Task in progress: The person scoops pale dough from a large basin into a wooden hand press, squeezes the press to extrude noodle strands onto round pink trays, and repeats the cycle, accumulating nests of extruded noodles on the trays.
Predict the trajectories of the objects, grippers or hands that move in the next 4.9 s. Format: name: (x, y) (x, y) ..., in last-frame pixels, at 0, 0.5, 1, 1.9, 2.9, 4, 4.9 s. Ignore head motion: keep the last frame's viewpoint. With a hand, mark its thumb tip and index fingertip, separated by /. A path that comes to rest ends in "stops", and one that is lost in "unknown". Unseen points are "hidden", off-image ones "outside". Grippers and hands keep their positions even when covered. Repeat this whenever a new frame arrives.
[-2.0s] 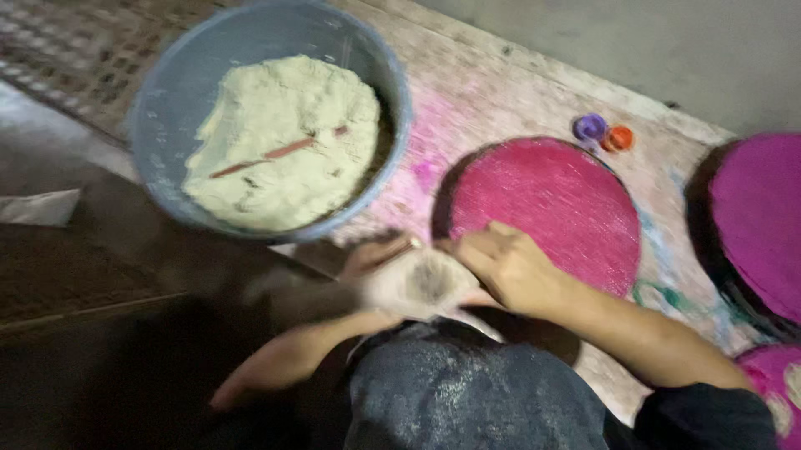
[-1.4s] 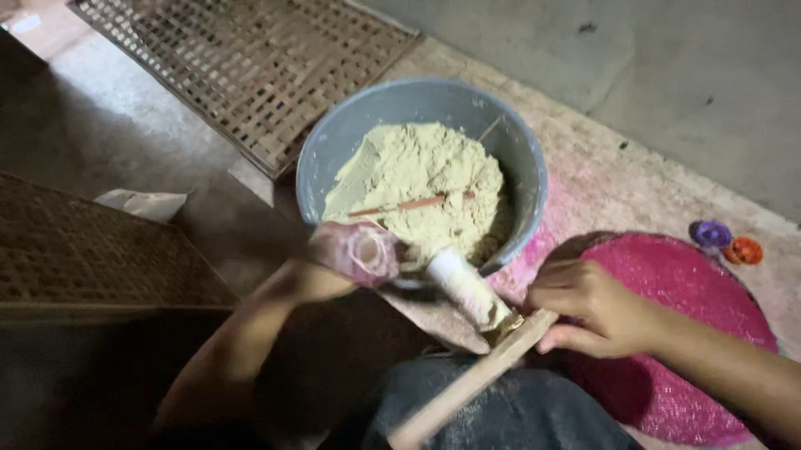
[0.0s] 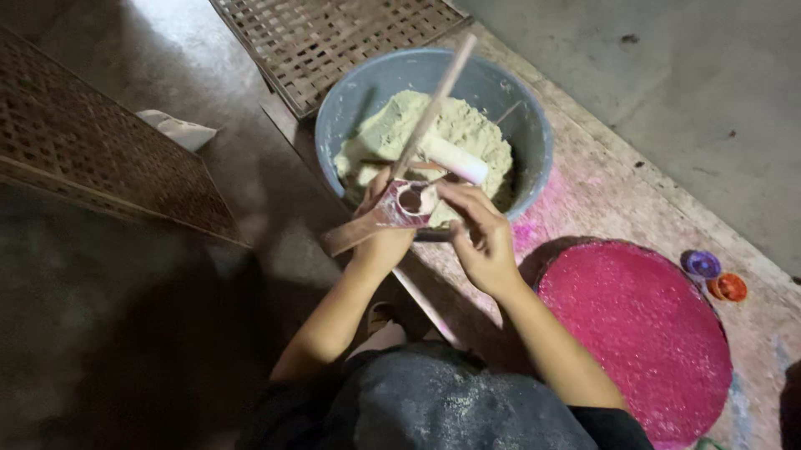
wooden press handle with white plunger: (419, 140) (354, 83) (356, 111) (351, 115) (355, 118) (364, 120) (350, 80)
wooden press handle with dough barrel: (407, 202) (336, 140) (337, 168) (330, 170) (332, 172) (335, 170) (335, 138)
thin reddish-brown wooden spatula: (423, 166) (423, 166) (447, 181) (450, 188) (448, 184) (448, 180) (435, 115)
left hand: (424, 202)/(408, 178) (359, 144)/(347, 127) (362, 160)/(350, 143) (358, 161)/(343, 141) (362, 163)/(344, 140) (363, 161)/(349, 139) (359, 145)/(359, 127)
right hand: (449, 231)/(435, 198) (477, 160)/(458, 147) (476, 224)/(458, 199) (479, 209)/(471, 196) (479, 231)/(459, 204) (456, 201)/(465, 194) (453, 133)/(452, 131)

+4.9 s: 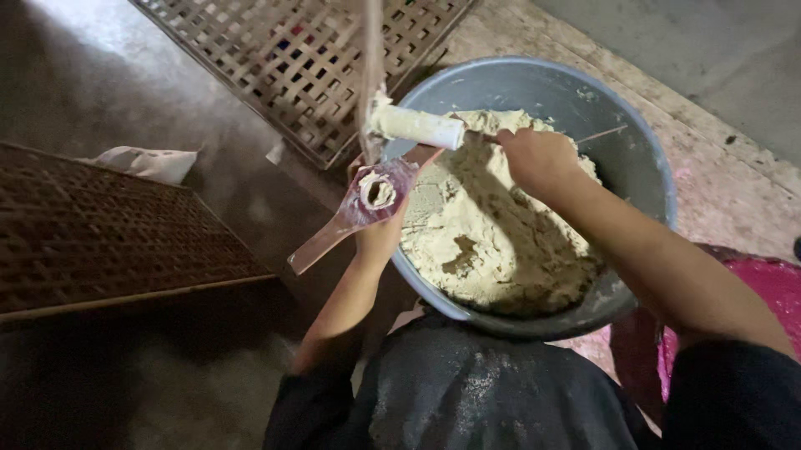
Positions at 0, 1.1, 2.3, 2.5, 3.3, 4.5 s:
wooden press handle with white plunger: (380, 116) (497, 139) (465, 79) (453, 67) (508, 157) (441, 105)
wooden press handle with dough barrel: (377, 191) (439, 197) (425, 163) (420, 157) (450, 203) (404, 168)
thin reddish-brown wooden spatula: (493, 139) (557, 184) (495, 205) (515, 213) (519, 212) (547, 187)
left hand: (406, 192)/(404, 173) (466, 213)/(449, 161) (448, 168)/(444, 126) (445, 167)/(442, 124) (475, 225)/(472, 168) (433, 180)/(427, 143)
right hand: (513, 153)/(508, 147) (572, 196)/(553, 181) (507, 230)/(494, 189) (521, 234)/(508, 198) (514, 226)/(512, 214) (570, 206)/(551, 184)

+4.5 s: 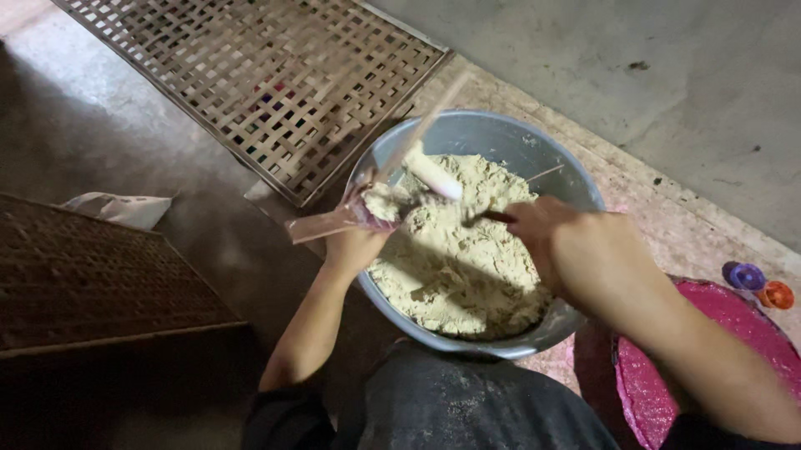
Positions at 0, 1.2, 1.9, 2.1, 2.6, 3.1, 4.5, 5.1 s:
wooden press handle with white plunger: (409, 151) (376, 121) (280, 153) (318, 141) (502, 161) outside outside (743, 424)
wooden press handle with dough barrel: (377, 206) (373, 203) (278, 248) (300, 239) (448, 268) outside outside (687, 422)
thin reddish-brown wooden spatula: (498, 217) (521, 234) (561, 257) stops
left hand: (404, 217)/(397, 184) (403, 204)/(344, 150) (323, 262)/(309, 233) (341, 259)/(338, 228) (486, 299)/(473, 224) outside (701, 350)/(764, 336) (641, 298)/(670, 306)
right hand: (520, 234)/(503, 216) (526, 258)/(496, 228) (600, 401)/(591, 393) outside outside outside outside outside

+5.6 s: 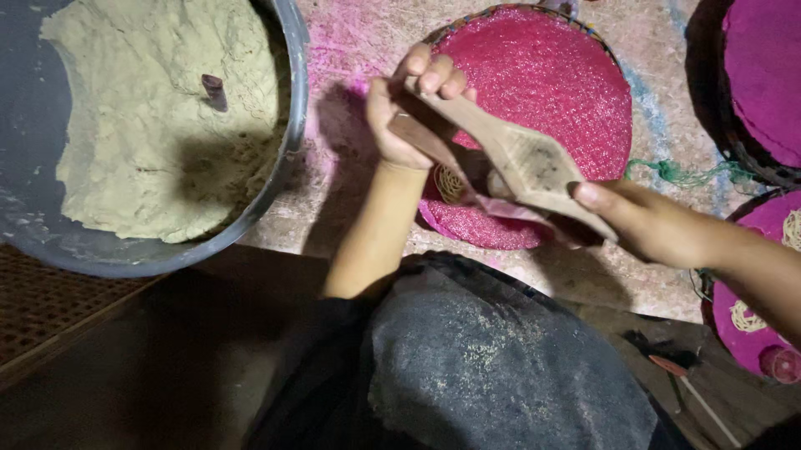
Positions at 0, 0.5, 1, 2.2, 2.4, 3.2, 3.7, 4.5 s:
wooden press handle with white plunger: (536, 165) (542, 135) (566, 119) (488, 83) (511, 75) (542, 36) (557, 38) (544, 36)
wooden press handle with dough barrel: (488, 196) (494, 160) (507, 138) (450, 108) (476, 102) (498, 59) (515, 67) (509, 64)
left hand: (371, 77)/(412, 74) (427, 87)/(460, 101) (434, 183)/(448, 149) outside/(363, 3) outside/(383, 2) (426, 106)/(435, 68) outside outside
right hand: (580, 189)/(565, 225) (590, 165)/(565, 197) (619, 158)/(569, 175) (528, 106)/(525, 126) (546, 98)/(549, 130) (578, 69)/(556, 94) (596, 66)/(579, 103) (577, 60)/(574, 96)

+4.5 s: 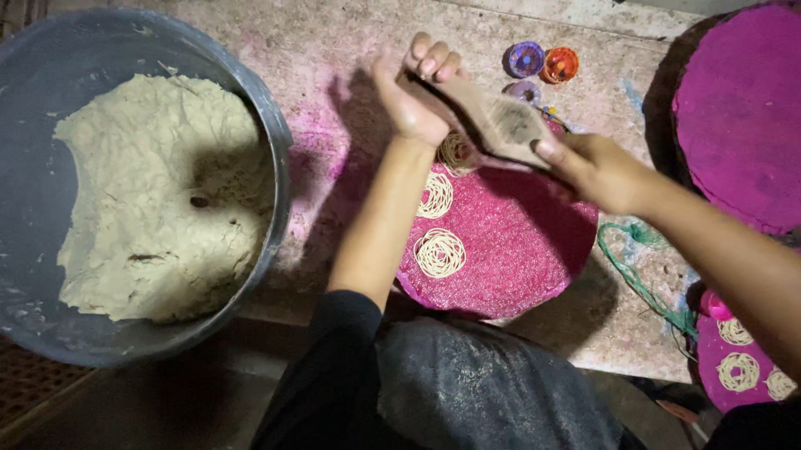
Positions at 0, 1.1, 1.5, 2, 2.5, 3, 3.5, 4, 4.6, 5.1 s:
wooden press handle with white plunger: (508, 125) (558, 109) (560, 113) (556, 106) (575, 96) (610, 79) (503, 293) outside (52, 201) outside
wooden press handle with dough barrel: (478, 148) (518, 128) (530, 127) (528, 122) (542, 111) (574, 82) (412, 273) (155, 434) (44, 297) (49, 249)
thin reddish-brown wooden spatula: (199, 201) (199, 201) (199, 201) (199, 201) (199, 201) (199, 201) (199, 201) (199, 201) (177, 203) (162, 204)
left hand: (380, 39)/(413, 57) (450, 72)/(466, 50) (451, 7)/(483, 43) (450, 3)/(480, 39) (483, 14)/(528, 34) (510, 105)/(511, 63) (503, 312)/(510, 285) (204, 428)/(222, 406) (110, 294)/(120, 282) (84, 236)/(84, 235)
right hand: (540, 145)/(542, 171) (594, 139)/(573, 170) (591, 142)/(594, 160) (588, 129)/(589, 153) (609, 118)/(614, 149) (627, 109)/(624, 133) (568, 299)/(595, 238) (343, 449)/(377, 381) (200, 195)/(167, 166) (213, 191)/(181, 184)

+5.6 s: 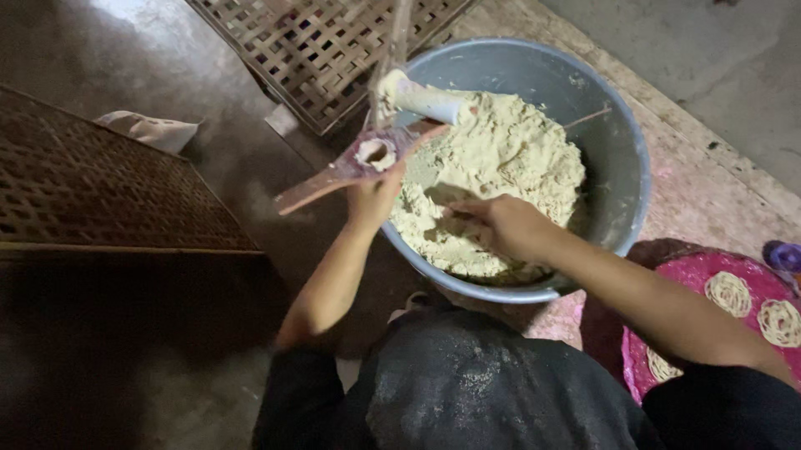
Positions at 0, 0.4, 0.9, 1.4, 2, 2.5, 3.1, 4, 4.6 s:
wooden press handle with white plunger: (394, 89) (496, 136) (499, 141) (467, 92) (452, 76) (500, 152) (482, 124) (798, 361) outside
wooden press handle with dough barrel: (374, 154) (442, 196) (444, 187) (432, 161) (433, 146) (439, 192) (430, 169) (556, 258) (710, 383)
thin reddish-brown wooden spatula: (463, 214) (530, 193) (521, 197) (489, 165) (497, 209) (491, 205) (516, 189) (574, 220) (574, 220)
left hand: (401, 160)/(397, 159) (460, 194)/(448, 145) (443, 197)/(453, 159) (454, 172)/(436, 130) (444, 151)/(412, 91) (447, 206)/(454, 156) (432, 184)/(443, 140) (571, 303)/(588, 265) (737, 427)/(777, 399)
right hand: (469, 234)/(443, 204) (561, 213)/(521, 195) (575, 223)/(551, 193) (531, 214)/(516, 174) (514, 227)/(502, 200) (526, 220)/(508, 196) (553, 213)/(535, 187) outside outside

